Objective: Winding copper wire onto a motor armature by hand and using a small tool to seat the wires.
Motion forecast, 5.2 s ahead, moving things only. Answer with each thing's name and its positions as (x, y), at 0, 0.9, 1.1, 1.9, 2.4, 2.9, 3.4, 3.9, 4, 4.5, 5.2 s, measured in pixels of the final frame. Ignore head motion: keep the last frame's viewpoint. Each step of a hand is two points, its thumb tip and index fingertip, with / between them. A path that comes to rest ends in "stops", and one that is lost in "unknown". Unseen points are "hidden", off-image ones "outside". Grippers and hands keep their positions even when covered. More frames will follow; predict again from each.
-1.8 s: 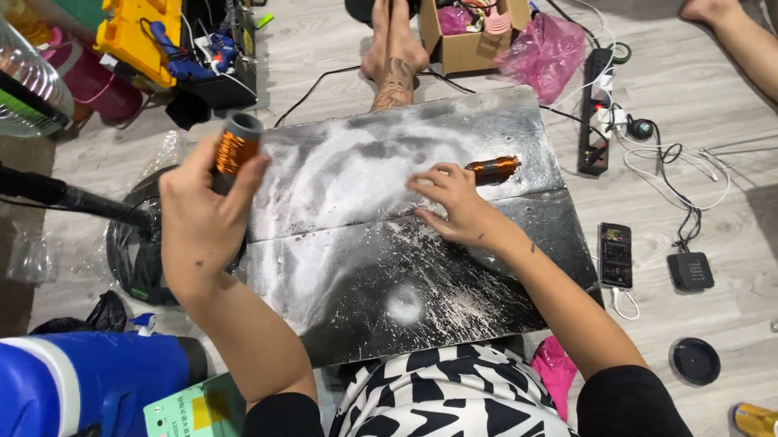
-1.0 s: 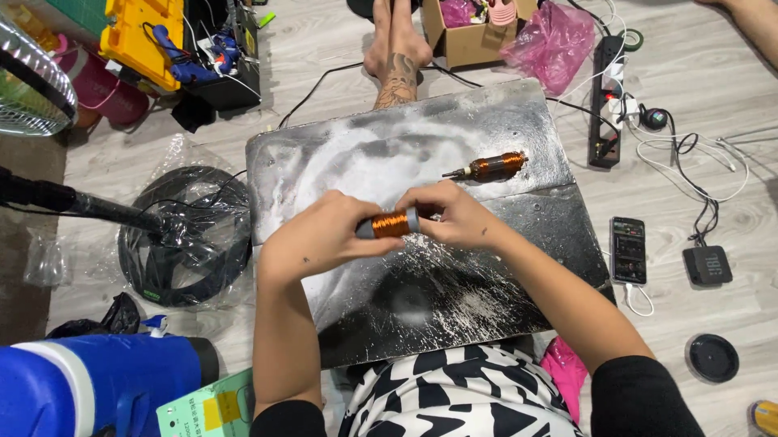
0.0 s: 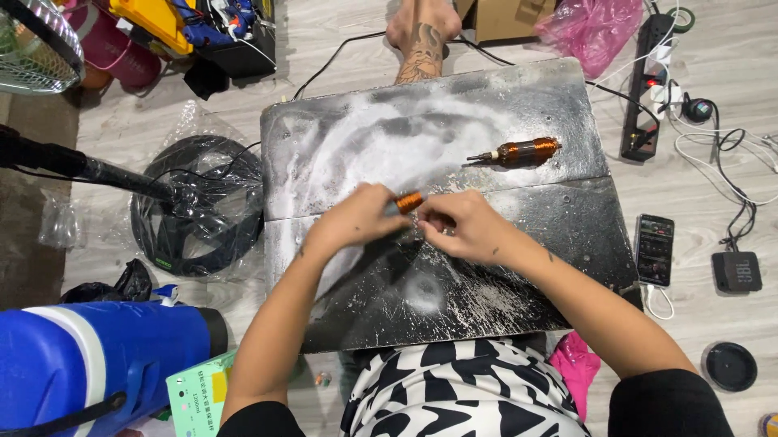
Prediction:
grey tube spool of copper wire: (405, 203) (420, 240) (412, 204) (406, 177) (423, 193) (437, 207) (427, 173) (416, 169) (411, 165) (299, 137) (372, 200)
copper-wound motor armature: (523, 153) (523, 153) (523, 153) (523, 153) (523, 153) (523, 153) (523, 153) (493, 149) (493, 148) (500, 149) (503, 148)
left hand: (404, 227)/(391, 219) (415, 263)/(410, 249) (414, 225)/(401, 220) (409, 201)/(402, 194) (419, 218)/(415, 207) (434, 219)/(423, 216) (428, 190)/(425, 190) (424, 181)/(420, 185) (420, 177)/(417, 181) (312, 138)/(309, 145) (380, 217)/(370, 209)
right hand: (423, 224)/(419, 224) (427, 192)/(423, 192) (428, 206)/(425, 205) (429, 199)/(423, 197) (440, 188)/(433, 184) (442, 189)/(443, 188) (437, 192)/(434, 188) (509, 156)/(496, 123) (503, 159)/(490, 124) (509, 159)/(500, 122) (404, 220)/(396, 194)

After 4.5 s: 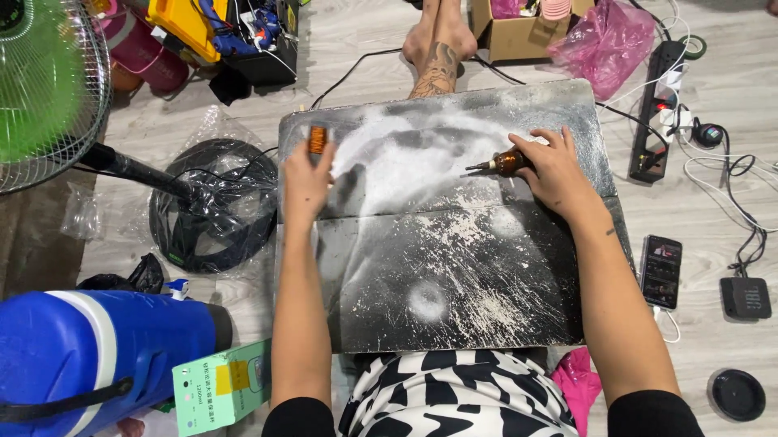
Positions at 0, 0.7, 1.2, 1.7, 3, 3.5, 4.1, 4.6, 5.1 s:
grey tube spool of copper wire: (317, 142) (387, 207) (418, 252) (406, 196) (428, 244) (415, 188) (424, 206) (405, 174) (288, 157)
left hand: (329, 144)/(326, 151) (394, 224)/(384, 215) (417, 266)/(406, 259) (414, 218)/(395, 209) (422, 259)/(424, 250) (418, 210)/(409, 206) (424, 222)/(414, 218) (419, 179)/(412, 191) (305, 154)/(295, 161)
right hand: (521, 172)/(514, 135) (417, 228)/(411, 201) (431, 221)/(428, 214) (429, 222)/(428, 219) (432, 207)/(431, 204) (436, 208)/(435, 206) (438, 205)/(436, 204) (506, 174)/(486, 158) (530, 170)/(520, 142)

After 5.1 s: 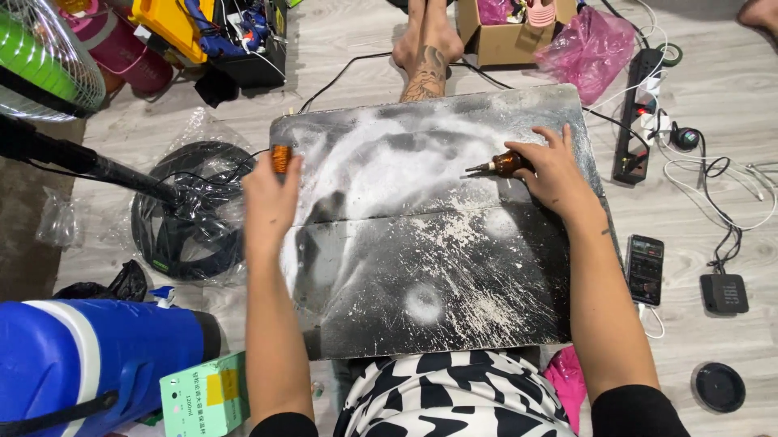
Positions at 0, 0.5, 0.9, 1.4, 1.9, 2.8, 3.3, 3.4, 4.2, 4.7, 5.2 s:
grey tube spool of copper wire: (281, 160) (328, 218) (390, 258) (409, 241) (424, 269) (407, 218) (425, 260) (423, 246) (424, 235) (415, 203) (419, 222)
left hand: (298, 157)/(288, 164) (347, 232)/(330, 215) (401, 272)/(391, 259) (409, 259)/(399, 248) (413, 283)/(411, 271) (409, 237)/(394, 228) (422, 278)/(410, 266) (419, 265)/(407, 255) (412, 254)/(403, 238) (392, 217)/(386, 209) (394, 237)/(393, 226)
right hand: (518, 172)/(509, 145) (467, 206)/(451, 170) (422, 248)/(414, 252) (422, 258)/(419, 252) (430, 228)/(423, 225) (429, 246)/(426, 245) (431, 218)/(424, 212) (431, 222)/(425, 218) (430, 216)/(426, 210) (429, 223)/(422, 218) (431, 210)/(428, 205)

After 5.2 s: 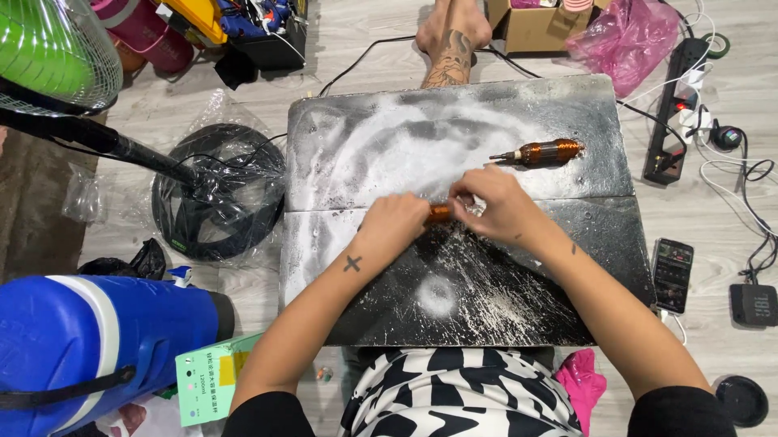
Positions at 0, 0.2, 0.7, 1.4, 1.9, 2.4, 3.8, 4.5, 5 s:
grey tube spool of copper wire: (438, 212) (425, 185) (442, 236) (443, 230) (439, 193) (440, 197) (450, 234) (447, 238) (446, 196)
left hand: (412, 226)/(412, 216) (404, 204)/(397, 193) (426, 254)/(420, 235) (431, 250)/(416, 238) (436, 217)/(411, 220) (439, 219)/(421, 215) (433, 254)/(421, 247) (433, 256)/(419, 251) (443, 218)/(421, 221)
right hand: (452, 200)/(450, 195) (444, 219)/(439, 217) (447, 194)/(443, 190) (451, 188)/(445, 185) (445, 202)/(439, 199) (450, 211)/(449, 207) (453, 205)/(448, 203) (454, 200)/(451, 197) (461, 206)/(457, 203)

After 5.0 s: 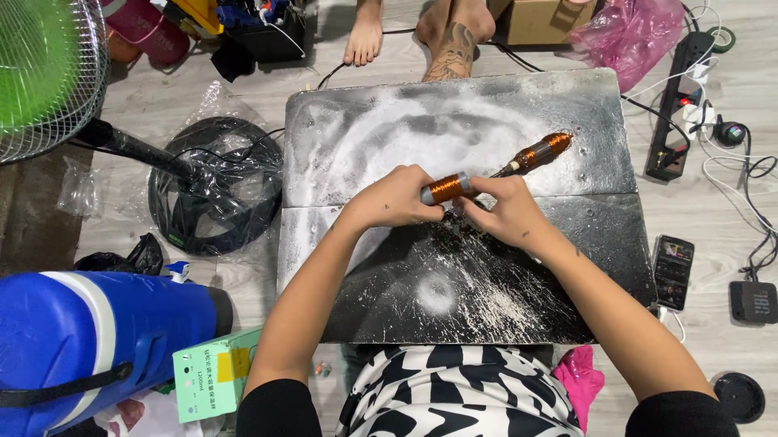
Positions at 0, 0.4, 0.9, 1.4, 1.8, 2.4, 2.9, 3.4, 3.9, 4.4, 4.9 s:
grey tube spool of copper wire: (446, 188) (453, 191) (444, 173) (460, 211) (463, 212) (459, 176) (458, 173) (456, 174) (431, 165) (264, 164) (327, 217)
copper-wound motor armature: (537, 153) (537, 153) (537, 153) (537, 153) (537, 153) (537, 153) (537, 153) (537, 153) (529, 183) (530, 178) (535, 182)
left hand: (442, 211)/(420, 214) (451, 217)/(425, 218) (446, 197)/(419, 199) (449, 227)/(432, 227) (459, 228)/(443, 227) (460, 194)/(452, 188) (460, 189)/(458, 174) (457, 185)/(457, 170) (446, 169)/(440, 172) (284, 157)/(274, 155) (351, 221)/(333, 211)
right hand: (461, 199)/(457, 196) (465, 199)/(456, 198) (465, 200)/(458, 196) (465, 199)/(462, 194) (475, 196)/(472, 196) (475, 186)/(476, 182) (475, 181)/(476, 183) (470, 186)/(470, 184) (527, 198)/(521, 166) (531, 189)/(523, 158) (530, 197)/(513, 156)

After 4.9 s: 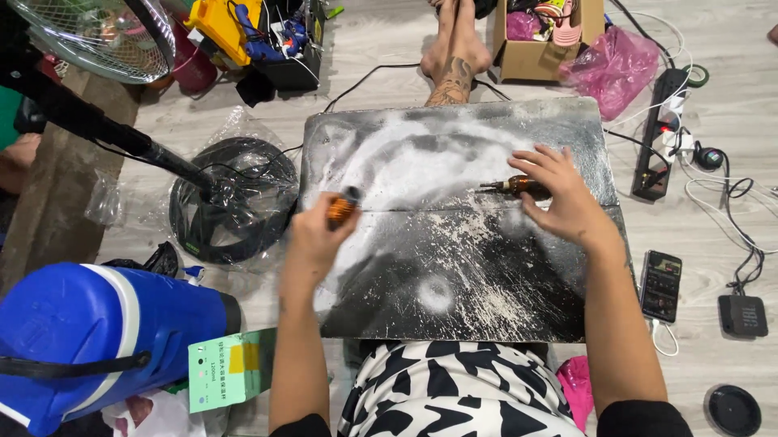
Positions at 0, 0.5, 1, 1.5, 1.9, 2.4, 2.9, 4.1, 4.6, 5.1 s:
grey tube spool of copper wire: (342, 209) (424, 222) (445, 261) (425, 193) (447, 257) (431, 193) (444, 230) (441, 190) (380, 162) (229, 151)
copper-wound motor armature: (525, 186) (538, 177) (538, 177) (538, 177) (538, 177) (538, 177) (538, 177) (538, 177) (530, 185) (545, 177)
left hand: (362, 212)/(347, 204) (430, 242)/(419, 219) (445, 275)/(432, 258) (433, 213)/(415, 198) (452, 267)/(436, 267) (438, 205)/(418, 222) (450, 240)/(430, 245) (445, 185)/(432, 198) (401, 163)/(387, 169) (253, 146)/(241, 137)
right hand: (521, 198)/(504, 160) (443, 235)/(436, 226) (454, 229)/(451, 228) (450, 226)/(442, 224) (452, 223)/(447, 224) (452, 215)/(445, 214) (456, 220)/(451, 220) (459, 209)/(455, 188) (526, 202)/(521, 174) (552, 190)/(543, 163)

